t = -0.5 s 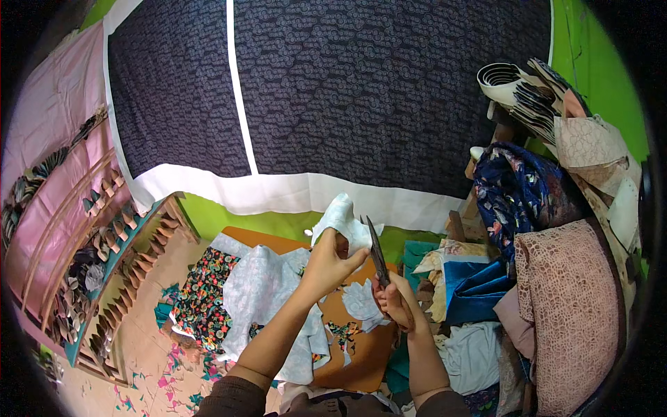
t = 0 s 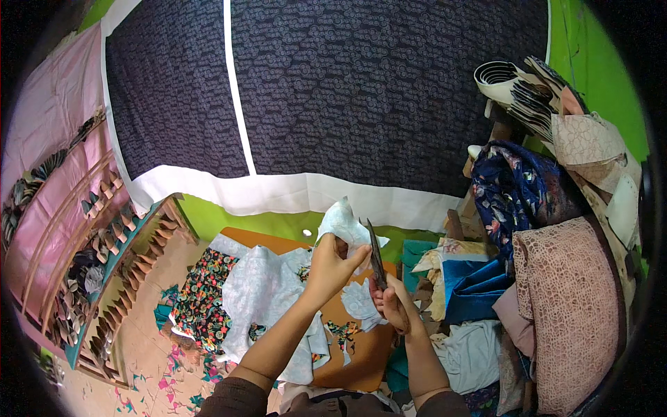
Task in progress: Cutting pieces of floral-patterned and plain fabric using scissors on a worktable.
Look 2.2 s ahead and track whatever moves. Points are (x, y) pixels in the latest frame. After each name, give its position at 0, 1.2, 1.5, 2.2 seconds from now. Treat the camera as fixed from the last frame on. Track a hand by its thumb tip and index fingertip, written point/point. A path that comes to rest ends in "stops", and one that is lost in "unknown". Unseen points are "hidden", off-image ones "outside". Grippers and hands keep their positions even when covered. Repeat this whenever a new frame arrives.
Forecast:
large dark metal scissors: (378, 268) (378, 269) (371, 271) (360, 268)
small pale blue-white fabric piece: (345, 228) (341, 233) (331, 237) (324, 231)
left hand: (367, 244)/(351, 240) (359, 255)/(350, 249) (356, 254)/(324, 216) (346, 255)/(319, 210)
right hand: (387, 285)/(370, 283) (378, 281)/(369, 282) (369, 280)/(364, 285) (373, 274)/(350, 283)

